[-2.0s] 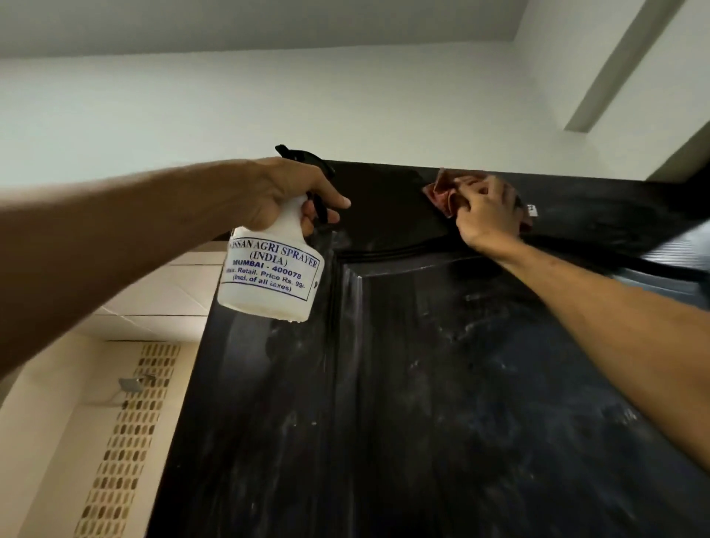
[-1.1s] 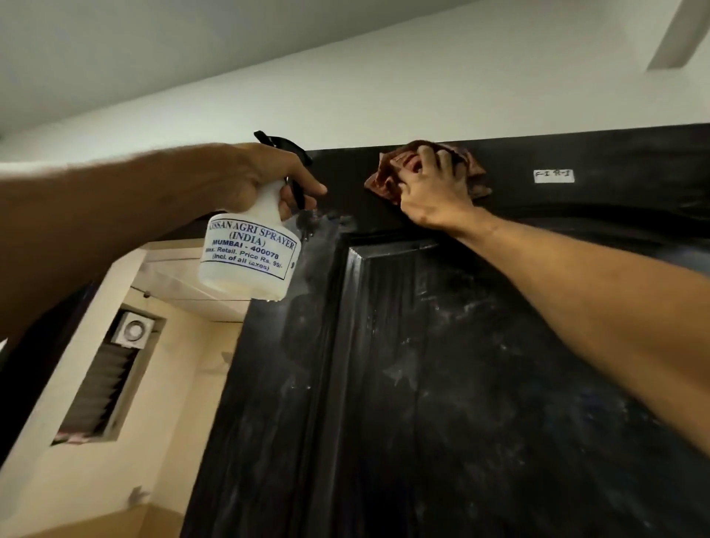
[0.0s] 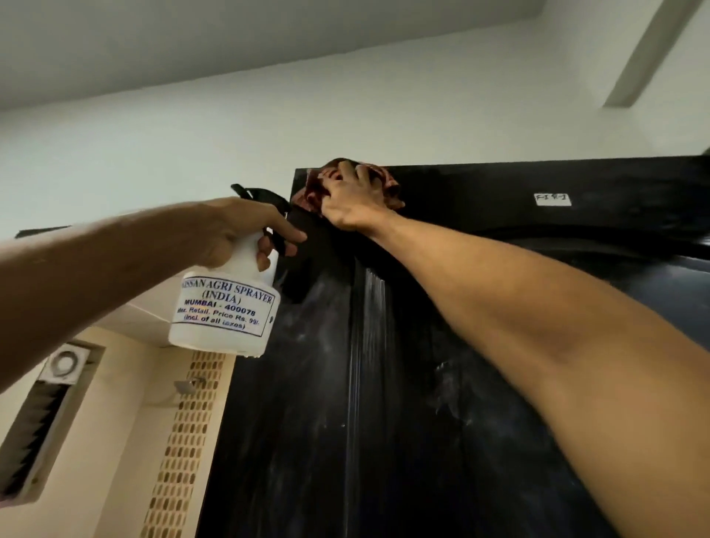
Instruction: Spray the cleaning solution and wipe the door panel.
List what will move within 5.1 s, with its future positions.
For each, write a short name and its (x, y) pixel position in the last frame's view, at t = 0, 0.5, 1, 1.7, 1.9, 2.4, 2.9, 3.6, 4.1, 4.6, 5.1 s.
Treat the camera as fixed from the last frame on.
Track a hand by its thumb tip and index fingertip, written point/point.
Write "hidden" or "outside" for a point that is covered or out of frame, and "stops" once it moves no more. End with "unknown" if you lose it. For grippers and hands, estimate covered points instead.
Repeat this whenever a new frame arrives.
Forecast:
white spray bottle with black trigger: (233, 284) (257, 248) (447, 250) (523, 232) (524, 233) (639, 248) (708, 259) (532, 272) (446, 260) (549, 277) (676, 250)
red-orange checkered cloth: (347, 189) (402, 182) (594, 174) (592, 171) (592, 183) outside outside (677, 227) (537, 229) outside outside
left hand: (303, 244)/(293, 253) (329, 214)/(316, 219) (508, 209)/(496, 211) (585, 194)/(573, 197) (592, 198)/(579, 199) (705, 209)/(700, 209) outside (600, 237)/(586, 238) (517, 224)/(505, 225) (622, 234)/(602, 238) outside
right hand: (328, 203)/(319, 180) (390, 187)/(383, 166) (578, 174)/(572, 155) (580, 177)/(565, 154) (579, 188)/(557, 169) outside/(706, 178) outside (641, 245)/(621, 223) (527, 240)/(508, 214) outside outside

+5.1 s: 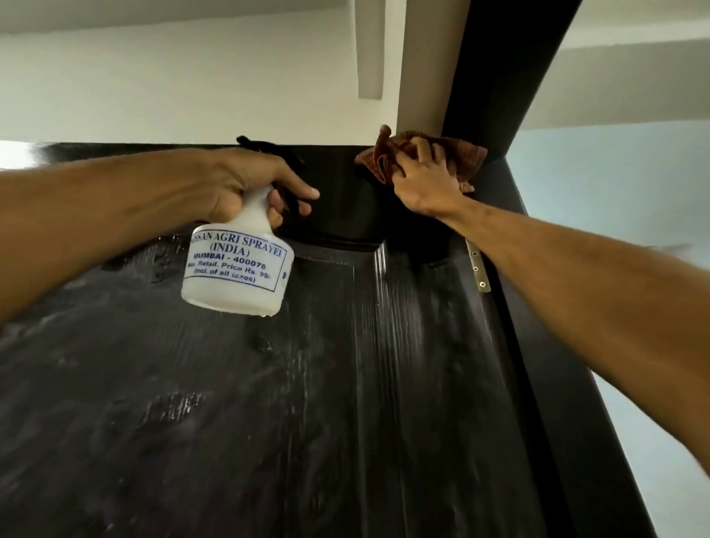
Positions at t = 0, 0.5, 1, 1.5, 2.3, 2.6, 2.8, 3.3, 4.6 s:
white spray bottle with black trigger: (242, 242) (266, 308) (157, 422) (14, 446) outside outside outside outside outside
red-orange checkered cloth: (419, 161) (449, 243) (394, 295) (306, 284) (136, 267) (71, 264) outside outside (46, 315)
left hand: (314, 204)/(303, 200) (341, 258)/(330, 253) (264, 351)/(246, 339) (149, 364)/(129, 349) outside outside outside outside outside
right hand: (395, 169)/(393, 153) (426, 260)/(418, 227) (375, 318)/(360, 274) (283, 299)/(275, 260) (100, 278)/(106, 240) (29, 287)/(33, 252) outside outside outside/(11, 296)

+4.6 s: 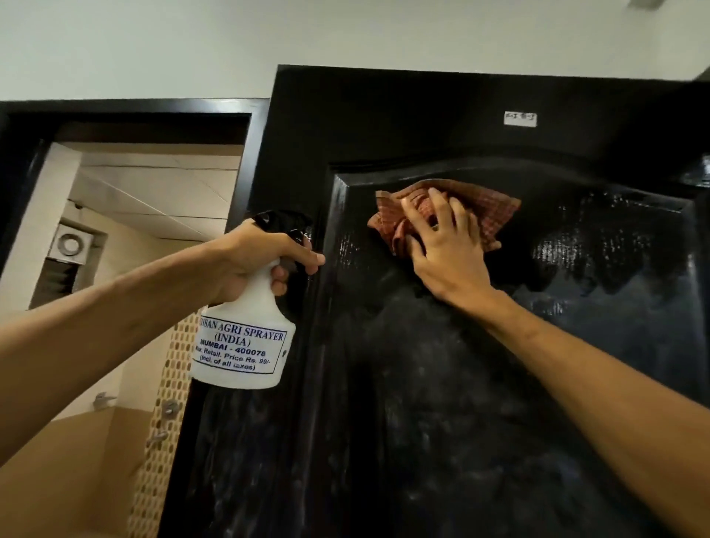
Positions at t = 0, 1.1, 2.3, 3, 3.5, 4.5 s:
white spray bottle with black trigger: (251, 316) (508, 404) (659, 425) (548, 440) (389, 503) (107, 535)
red-orange checkered cloth: (442, 220) (650, 326) outside (704, 339) (535, 352) (267, 306)
left hand: (322, 264)/(313, 260) (586, 354)/(565, 334) outside (612, 382)/(599, 364) (447, 419)/(432, 407) (197, 434)/(185, 420)
right hand: (408, 239)/(405, 201) (633, 346)/(625, 300) outside (673, 348)/(672, 304) (504, 384)/(491, 333) (249, 340)/(235, 303)

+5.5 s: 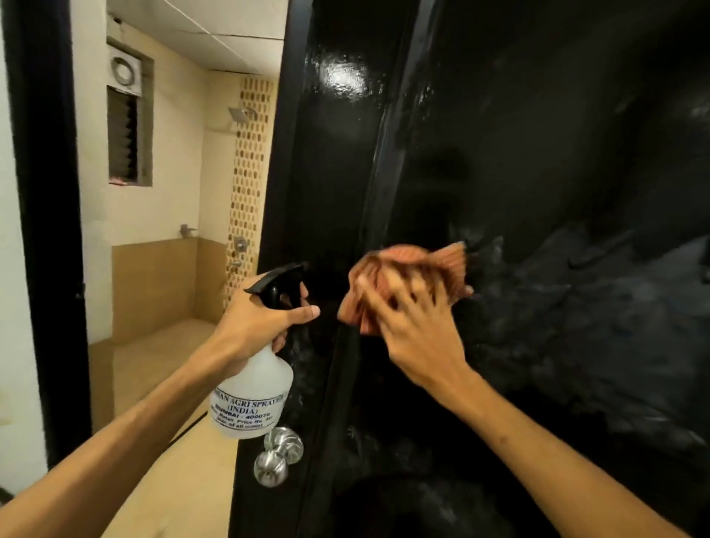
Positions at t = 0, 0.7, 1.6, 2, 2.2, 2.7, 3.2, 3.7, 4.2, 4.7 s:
white spray bottle with black trigger: (257, 372) (420, 433) (601, 445) (676, 450) (702, 458) (690, 432) (578, 391) (445, 366) (335, 366) (252, 365)
red-orange checkered cloth: (405, 286) (670, 294) outside outside outside outside outside (621, 216) (466, 244) (378, 284)
left hand: (316, 310)/(305, 299) (486, 373)/(473, 367) (683, 400)/(666, 383) outside outside outside (658, 338)/(633, 321) (504, 311)/(489, 295) (389, 303)/(375, 288) (306, 299)/(293, 287)
right hand: (385, 315)/(369, 271) (620, 313)/(645, 261) outside outside outside outside (692, 302)/(705, 251) (584, 243)/(594, 190) (432, 277)/(428, 228) (359, 320)/(346, 271)

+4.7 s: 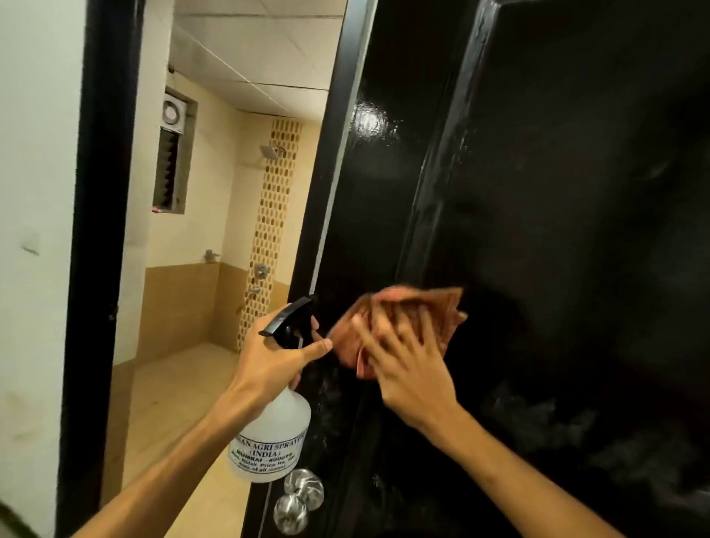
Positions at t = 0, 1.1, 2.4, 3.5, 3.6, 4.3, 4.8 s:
white spray bottle with black trigger: (274, 407) (365, 482) outside outside outside outside outside
red-orange checkered cloth: (397, 327) (527, 358) outside outside outside (495, 487) (408, 461)
left hand: (329, 341)/(316, 330) (424, 421)/(412, 405) outside outside outside (473, 499)/(461, 485) (371, 473)/(357, 467)
right hand: (377, 362)/(366, 313) (510, 390)/(507, 340) outside outside/(709, 526) (691, 522)/(709, 473) (489, 537)/(467, 472) (416, 509)/(380, 457)

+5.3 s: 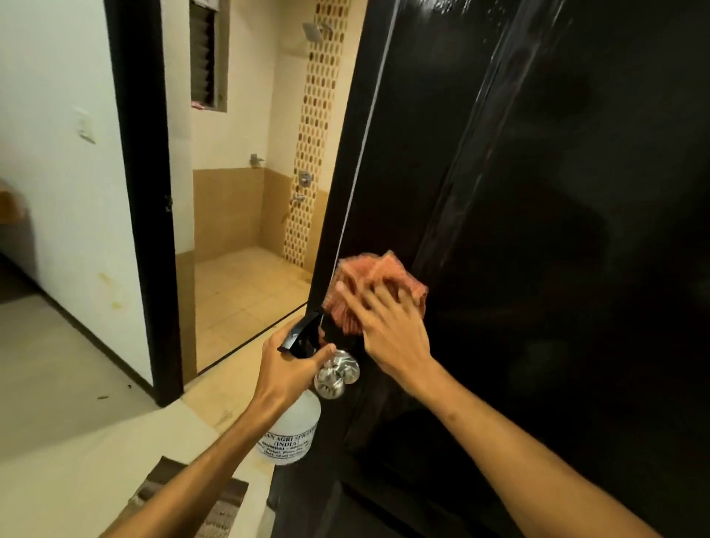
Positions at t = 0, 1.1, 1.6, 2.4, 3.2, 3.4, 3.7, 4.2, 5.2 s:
white spray bottle with black trigger: (292, 404) (327, 448) (338, 453) outside outside outside outside outside outside
red-orange checkered cloth: (374, 291) (399, 400) (439, 386) outside outside outside outside outside (635, 469)
left hand: (336, 346)/(327, 334) (374, 390)/(368, 380) (382, 400)/(375, 386) outside outside outside outside outside (499, 532)/(495, 520)
right hand: (376, 331)/(348, 285) (424, 461)/(394, 412) (449, 421)/(422, 377) outside outside outside outside outside (622, 495)/(591, 445)

